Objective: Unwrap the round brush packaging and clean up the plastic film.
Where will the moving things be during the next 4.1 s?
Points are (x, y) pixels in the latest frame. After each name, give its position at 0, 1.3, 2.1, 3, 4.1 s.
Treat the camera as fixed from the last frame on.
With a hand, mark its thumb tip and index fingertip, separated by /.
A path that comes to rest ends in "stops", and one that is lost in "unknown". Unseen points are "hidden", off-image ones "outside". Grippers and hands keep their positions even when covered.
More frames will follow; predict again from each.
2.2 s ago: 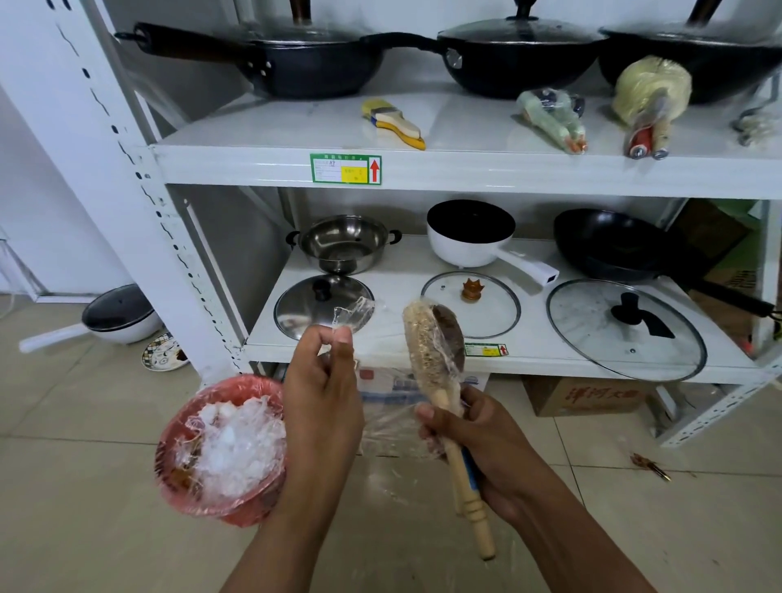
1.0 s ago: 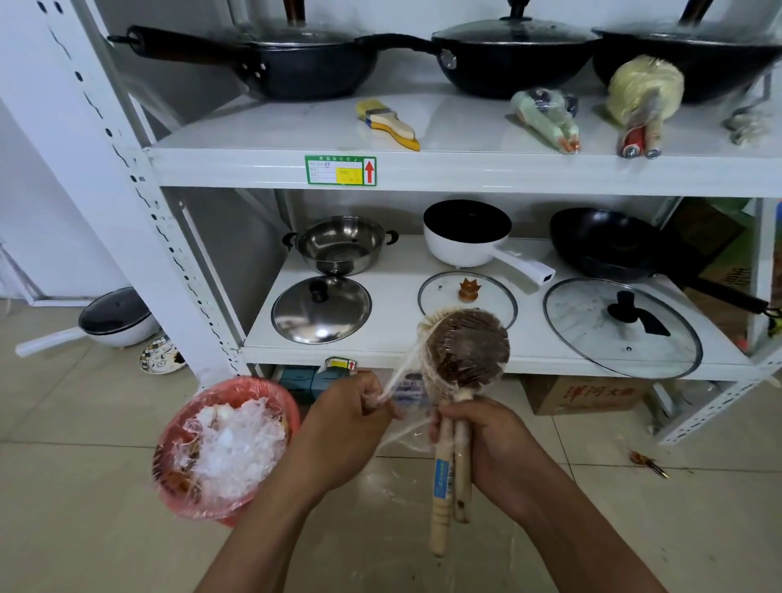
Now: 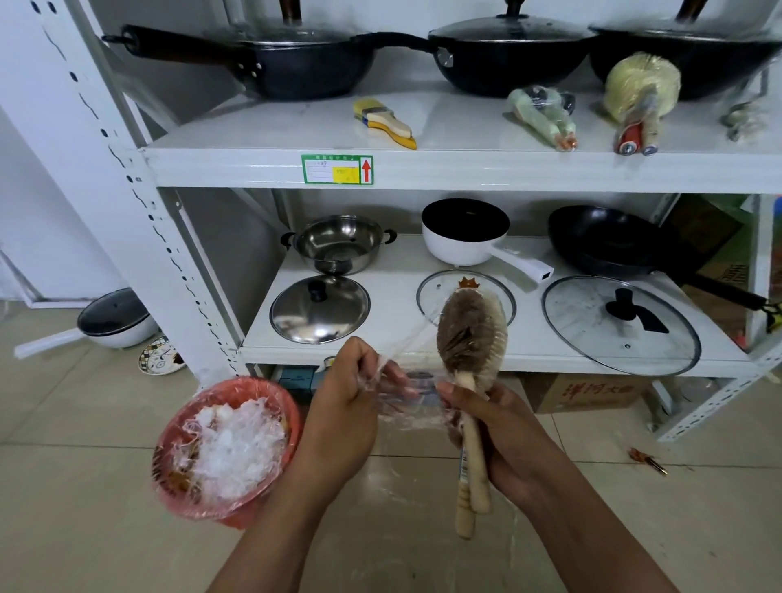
pair of round wooden-handled brushes: (468, 385) (472, 383) (471, 393) (469, 383) (489, 381)
clear plastic film: (406, 386) (391, 382) (373, 370) (394, 361) (403, 359)
left hand: (368, 379)/(370, 383) (340, 361)/(353, 379) (336, 354)/(343, 363) (372, 346)/(385, 361) (338, 353)/(371, 347)
right hand: (435, 395)/(440, 385) (443, 381)/(465, 366) (430, 403)/(451, 401) (440, 392)/(440, 383) (446, 382)/(442, 373)

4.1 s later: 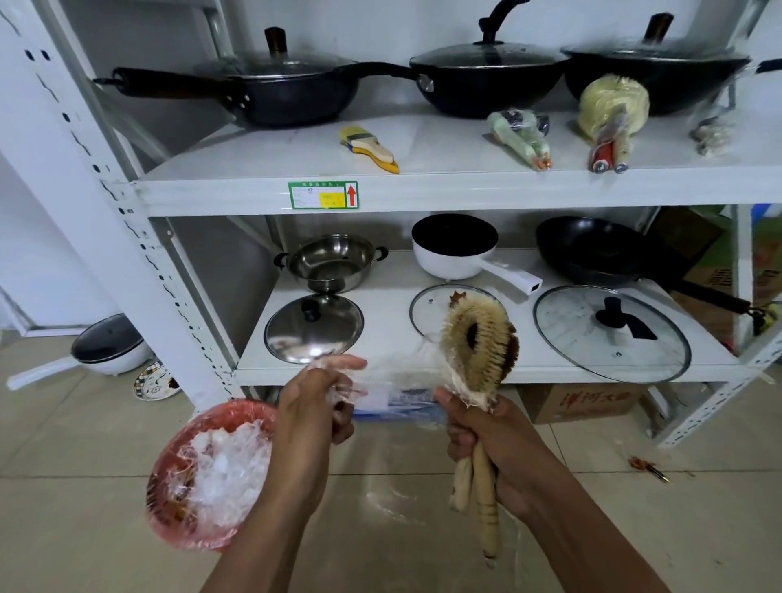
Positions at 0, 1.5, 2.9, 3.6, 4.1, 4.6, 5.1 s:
pair of round wooden-handled brushes: (477, 397) (482, 400) (460, 405) (382, 405) (273, 419) (252, 416) (271, 413)
clear plastic film: (391, 379) (386, 398) hidden hidden hidden hidden hidden
left hand: (327, 376)/(359, 369) (362, 402)/(369, 385) (379, 350)/(381, 410) (325, 400)/(324, 386) (218, 421)/(198, 448) (143, 435)/(177, 457) (228, 381)/(264, 393)
right hand: (434, 400)/(432, 391) (436, 395)/(455, 401) (417, 399)/(420, 403) (347, 405)/(347, 412) (246, 428)/(254, 440) (229, 428)/(237, 434) (249, 425)/(248, 431)

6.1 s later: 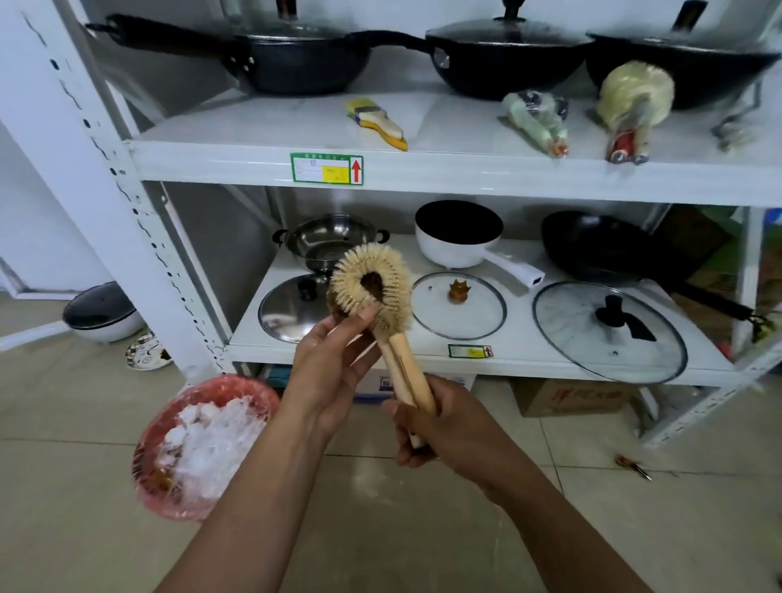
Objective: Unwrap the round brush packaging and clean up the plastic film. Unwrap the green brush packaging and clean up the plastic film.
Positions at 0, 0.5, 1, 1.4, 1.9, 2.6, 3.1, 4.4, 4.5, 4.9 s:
pair of round wooden-handled brushes: (393, 339) (431, 262) (446, 60) (452, 96) (450, 104) stops
pair of pale green brushes in wrap: (538, 121) (538, 121) (538, 121) (538, 121) (538, 121) (547, 121) (563, 70) (455, 345) (455, 358) (440, 369)
left hand: (372, 315)/(370, 309) (405, 259)/(369, 220) (382, 104)/(378, 74) (408, 102)/(393, 92) (423, 67)/(406, 60) (441, 136)/(436, 102) (493, 56)/(506, 101) (419, 341)/(413, 341) (433, 341)/(421, 328) (419, 339)/(414, 328)
right hand: (386, 398)/(387, 389) (426, 314)/(428, 343) (444, 90)/(450, 118) (448, 109)/(454, 121) (478, 92)/(484, 95) (563, 125)/(576, 139) (659, 43)/(658, 41) (471, 326)/(430, 348) (467, 337)/(428, 355) (446, 349)/(418, 361)

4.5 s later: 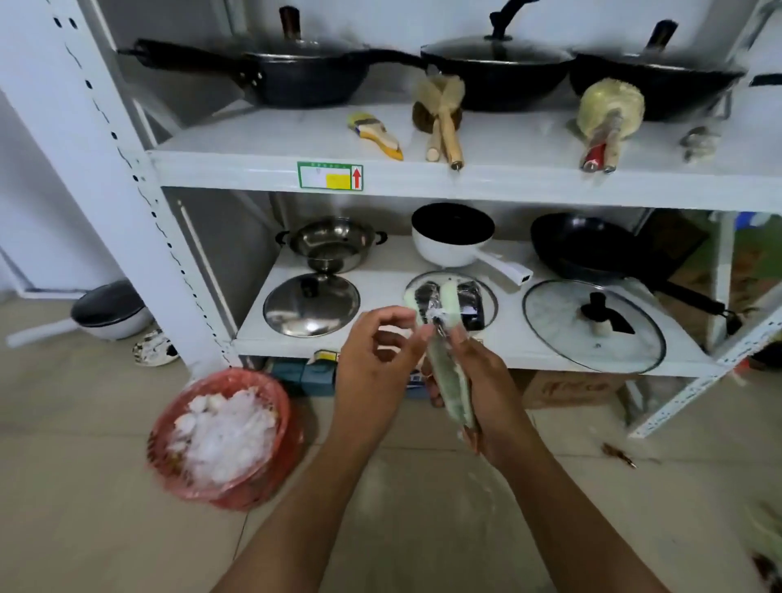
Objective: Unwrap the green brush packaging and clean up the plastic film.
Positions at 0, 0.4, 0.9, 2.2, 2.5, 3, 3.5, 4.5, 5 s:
pair of pale green brushes in wrap: (446, 346) (434, 355) (442, 349) (442, 354) (447, 344) (448, 341) (438, 342) (438, 336) (459, 330)
left hand: (425, 327)/(415, 316) (413, 327)/(409, 317) (417, 330)/(412, 326) (417, 330)/(416, 329) (453, 370)/(439, 351) (436, 353)/(432, 348) (424, 354)/(427, 352) (430, 352)/(429, 353) (411, 350)/(413, 347)
right hand: (454, 324)/(421, 341) (436, 335)/(413, 346) (444, 333)/(424, 346) (463, 328)/(417, 355) (457, 341)/(427, 337) (447, 338)/(431, 337) (452, 339)/(433, 334) (450, 340)/(433, 334) (472, 333)/(454, 334)

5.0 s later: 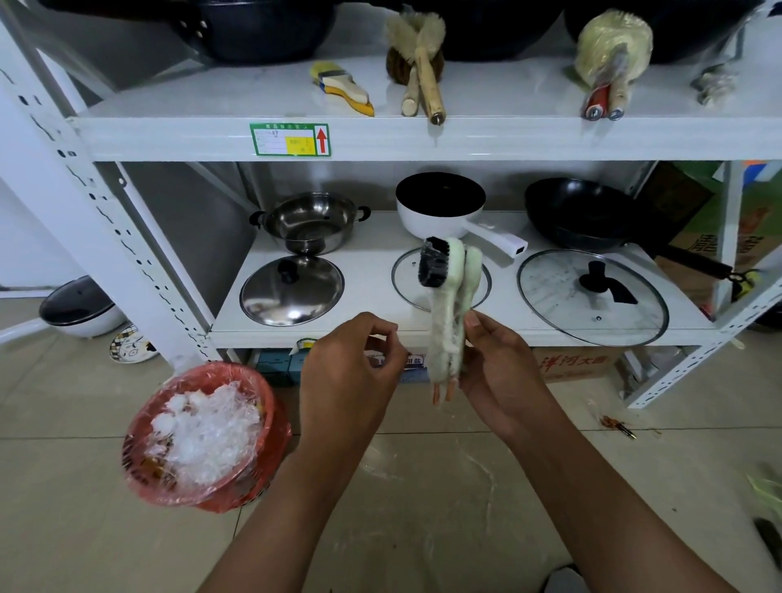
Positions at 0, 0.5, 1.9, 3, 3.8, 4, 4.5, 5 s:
pair of pale green brushes in wrap: (448, 312) (426, 321) (445, 307) (430, 316) (428, 317) (427, 321) (421, 342) (441, 319)
left hand: (393, 338)/(395, 334) (416, 339)/(414, 332) (420, 341)/(409, 326) (416, 333)/(411, 323) (394, 322)/(428, 337) (417, 330)/(432, 336) (416, 333)/(410, 285) (433, 356)/(434, 317)
right hand: (463, 314)/(443, 316) (445, 327)/(418, 325) (442, 319)/(443, 298) (432, 325)/(434, 317) (445, 309)/(438, 301) (449, 308)/(446, 300) (428, 321)/(448, 318) (458, 303)/(470, 307)

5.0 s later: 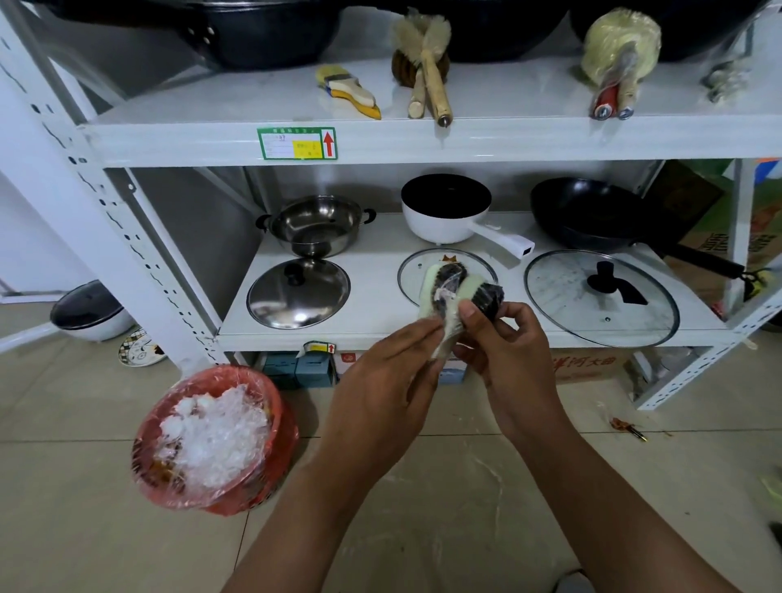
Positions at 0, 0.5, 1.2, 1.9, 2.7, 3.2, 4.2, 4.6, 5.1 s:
pair of pale green brushes in wrap: (450, 322) (461, 325) (453, 333) (434, 325) (437, 314) (437, 314) (448, 319) (451, 321) (438, 318)
left hand: (442, 359)/(442, 320) (442, 362)/(437, 347) (434, 360)/(432, 365) (401, 332)/(413, 346) (412, 335)/(417, 331) (395, 327)/(404, 333) (413, 345)/(414, 355) (418, 345)/(419, 357) (408, 330)/(413, 344)
right hand: (467, 305)/(479, 309) (467, 299)/(490, 317) (439, 312)/(484, 324) (418, 354)/(426, 322) (447, 325)/(445, 305) (444, 328)/(446, 306) (453, 320)/(460, 312) (452, 320)/(462, 312) (445, 328)/(449, 316)

